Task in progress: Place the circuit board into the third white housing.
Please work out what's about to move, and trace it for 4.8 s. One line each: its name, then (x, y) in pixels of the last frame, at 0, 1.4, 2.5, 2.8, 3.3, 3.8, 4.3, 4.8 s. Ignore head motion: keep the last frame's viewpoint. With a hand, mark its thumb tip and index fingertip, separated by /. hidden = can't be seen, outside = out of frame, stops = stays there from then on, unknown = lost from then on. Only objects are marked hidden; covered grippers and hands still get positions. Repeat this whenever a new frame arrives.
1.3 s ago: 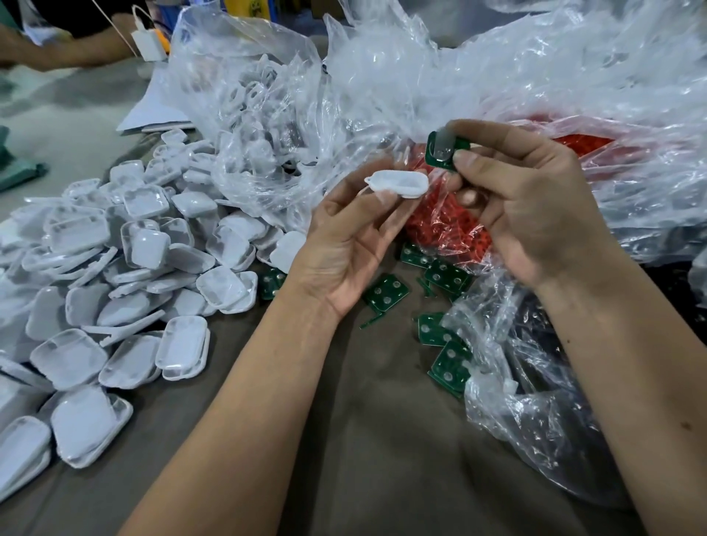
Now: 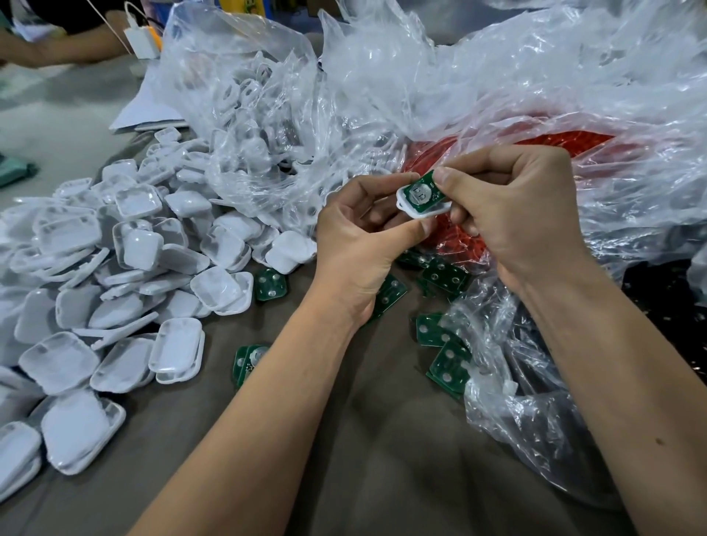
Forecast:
left hand: (431, 232)/(410, 195) (409, 201)/(423, 179) (400, 197)/(428, 191) (400, 195)/(424, 193) (397, 203)/(420, 196) stops
right hand: (436, 172)/(439, 175) (427, 177)/(431, 173) (416, 191)/(424, 180) (418, 192)/(423, 181) (418, 190)/(423, 181) (418, 195)/(426, 181) (420, 190)/(430, 175) (419, 188)/(431, 176)

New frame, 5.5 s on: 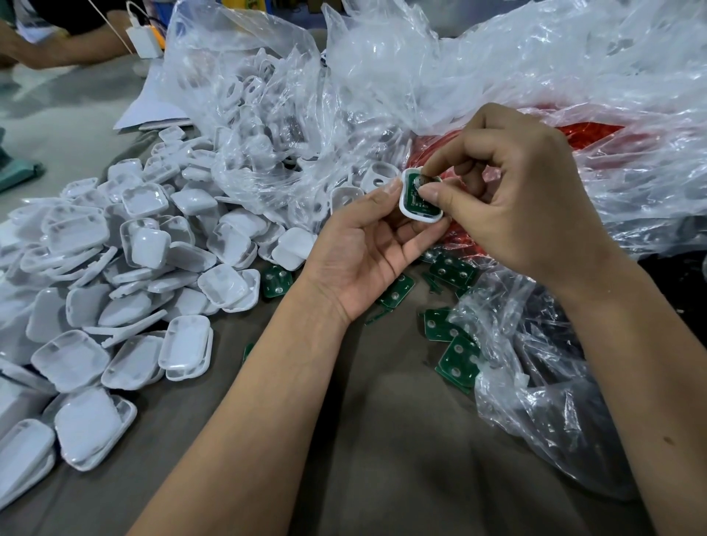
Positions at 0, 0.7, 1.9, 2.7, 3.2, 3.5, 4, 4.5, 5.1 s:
right hand: (426, 188)/(435, 176) (428, 188)/(437, 173) (430, 180)/(435, 165) (425, 189)/(430, 175) (425, 192)/(429, 180) (426, 192)/(431, 179) (427, 196)/(435, 180) (425, 196)/(435, 182) (426, 201)/(433, 190)

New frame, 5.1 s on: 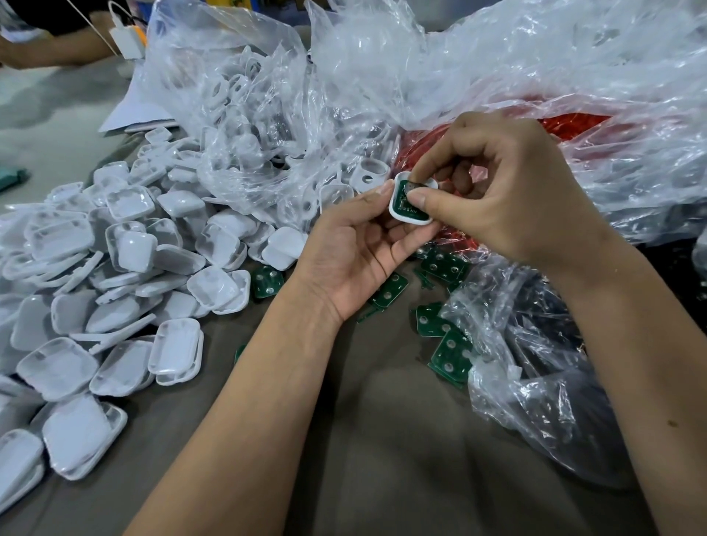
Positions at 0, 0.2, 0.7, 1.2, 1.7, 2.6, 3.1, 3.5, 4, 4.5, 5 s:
white plastic housing with loop: (412, 199) (414, 200) (411, 193) (405, 185) (406, 188) (408, 192) (391, 181) (391, 178) (390, 177) (388, 177) (383, 176)
green circuit board with coin battery: (412, 200) (414, 202) (411, 194) (405, 188) (407, 190) (409, 193) (389, 174) (389, 175) (390, 176) (388, 180) (383, 178)
left hand: (397, 199)/(419, 193) (403, 200)/(424, 195) (396, 196)/(421, 181) (389, 188)/(412, 165) (388, 187)/(411, 176) (394, 187)/(417, 181) (374, 168)/(392, 159) (373, 175)/(391, 166) (368, 173)/(391, 165) (375, 175)/(396, 168) (369, 176)/(383, 171)
right hand: (414, 196)/(421, 185) (415, 201)/(422, 188) (412, 194)/(418, 169) (429, 157)/(425, 148) (408, 186)/(413, 170) (410, 185)/(417, 175) (414, 169)/(400, 166) (394, 202)/(398, 177) (388, 212)/(394, 154) (395, 179)/(398, 167) (401, 168)/(388, 161)

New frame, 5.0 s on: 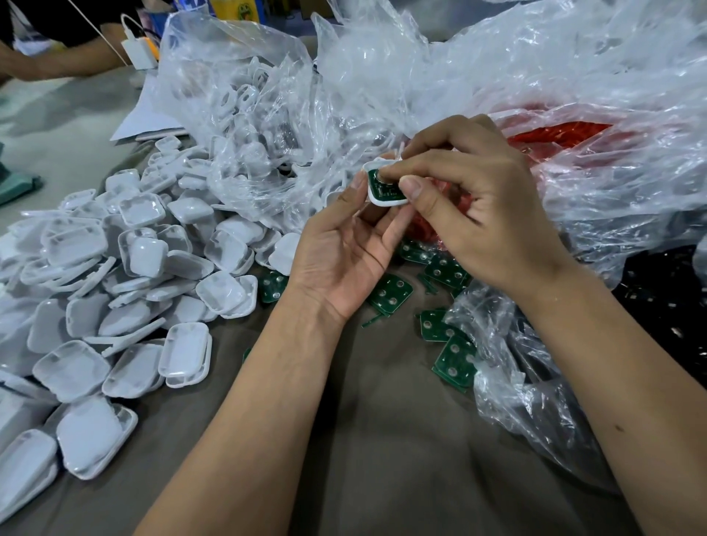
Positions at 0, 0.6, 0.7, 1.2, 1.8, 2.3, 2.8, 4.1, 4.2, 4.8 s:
white plastic housing with loop: (388, 183) (389, 183) (388, 183) (388, 177) (392, 177) (406, 186) (412, 190) (405, 189) (402, 186) (379, 163)
green circuit board with coin battery: (388, 186) (389, 184) (388, 185) (390, 174) (397, 176) (410, 185) (414, 187) (412, 183) (409, 181) (381, 155)
left hand: (375, 184)/(388, 179) (374, 183)/(396, 168) (372, 184)/(395, 166) (371, 184)/(387, 162) (403, 216)/(380, 156) (421, 229)/(395, 164) (414, 214)/(403, 170) (402, 202)/(392, 168) (400, 200)/(390, 167) (363, 174)/(372, 158)
right hand: (405, 176)/(393, 169) (433, 147)/(416, 142) (444, 141)/(424, 137) (451, 135)/(432, 143) (451, 151)/(425, 148) (422, 164)/(431, 166) (418, 179)/(432, 172) (430, 149)/(414, 167) (427, 152)/(411, 166) (420, 165)/(410, 177)

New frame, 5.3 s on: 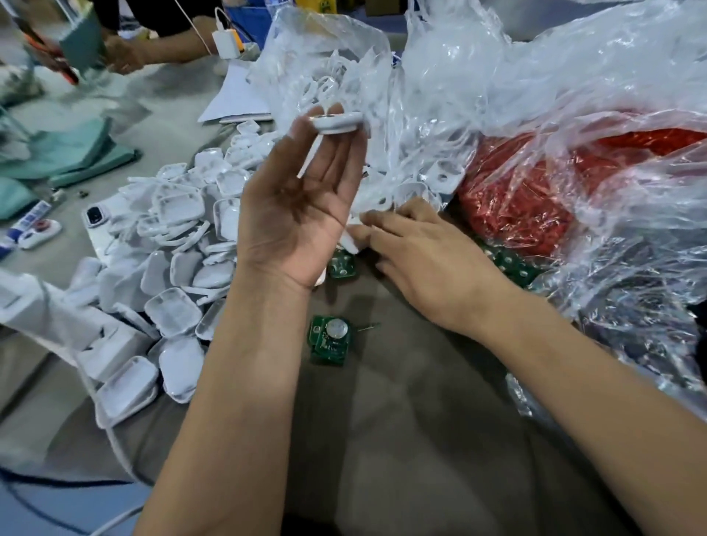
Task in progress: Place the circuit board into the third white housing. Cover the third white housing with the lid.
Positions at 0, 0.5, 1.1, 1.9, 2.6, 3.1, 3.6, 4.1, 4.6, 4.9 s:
white plastic housing with loop: (337, 123) (300, 125) (451, 179) (446, 176) (471, 175) (479, 177) (487, 200) (493, 201) (497, 208) (501, 209)
green circuit board with coin battery: hidden hidden (452, 176) (447, 174) (475, 175) (483, 176) (476, 200) hidden hidden hidden
white plastic lid: (351, 236) (365, 217) (559, 173) (531, 182) (566, 146) (554, 145) (504, 181) (504, 188) (503, 201) (509, 202)
left hand: (322, 137)/(329, 135) (289, 135)/(307, 125) (444, 177)/(458, 170) (437, 175)/(454, 166) (484, 190)/(478, 155) (483, 205)/(480, 158) (498, 225)/(476, 187) (501, 230)/(481, 190) (508, 235)/(486, 193) (509, 237)/(489, 191)
right hand: (377, 258)/(349, 219) (370, 210)/(374, 213) (562, 139)/(544, 165) (527, 173)/(504, 164) (557, 161)/(547, 135) (575, 149)/(562, 137) (515, 173)/(516, 164) (511, 182)/(514, 171) (496, 183)/(508, 190) (499, 191)/(513, 190)

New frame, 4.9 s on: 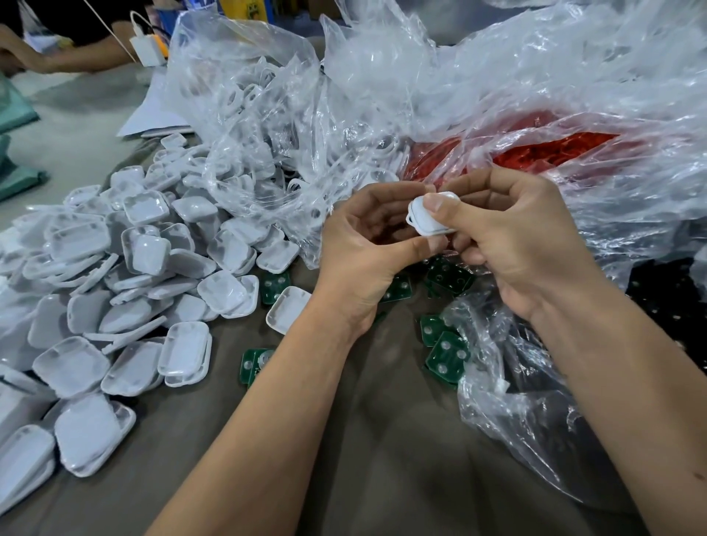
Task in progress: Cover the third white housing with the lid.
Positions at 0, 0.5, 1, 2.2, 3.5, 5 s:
left hand: (442, 246)/(419, 200) (410, 200)/(414, 215) (410, 209)/(411, 220) (397, 204)/(403, 201) (415, 221)/(413, 208) (406, 209)/(410, 208)
right hand: (427, 199)/(442, 198) (427, 204)/(447, 188) (434, 193)/(435, 203) (423, 218)/(424, 185) (427, 209)/(421, 198) (435, 185)/(424, 199)

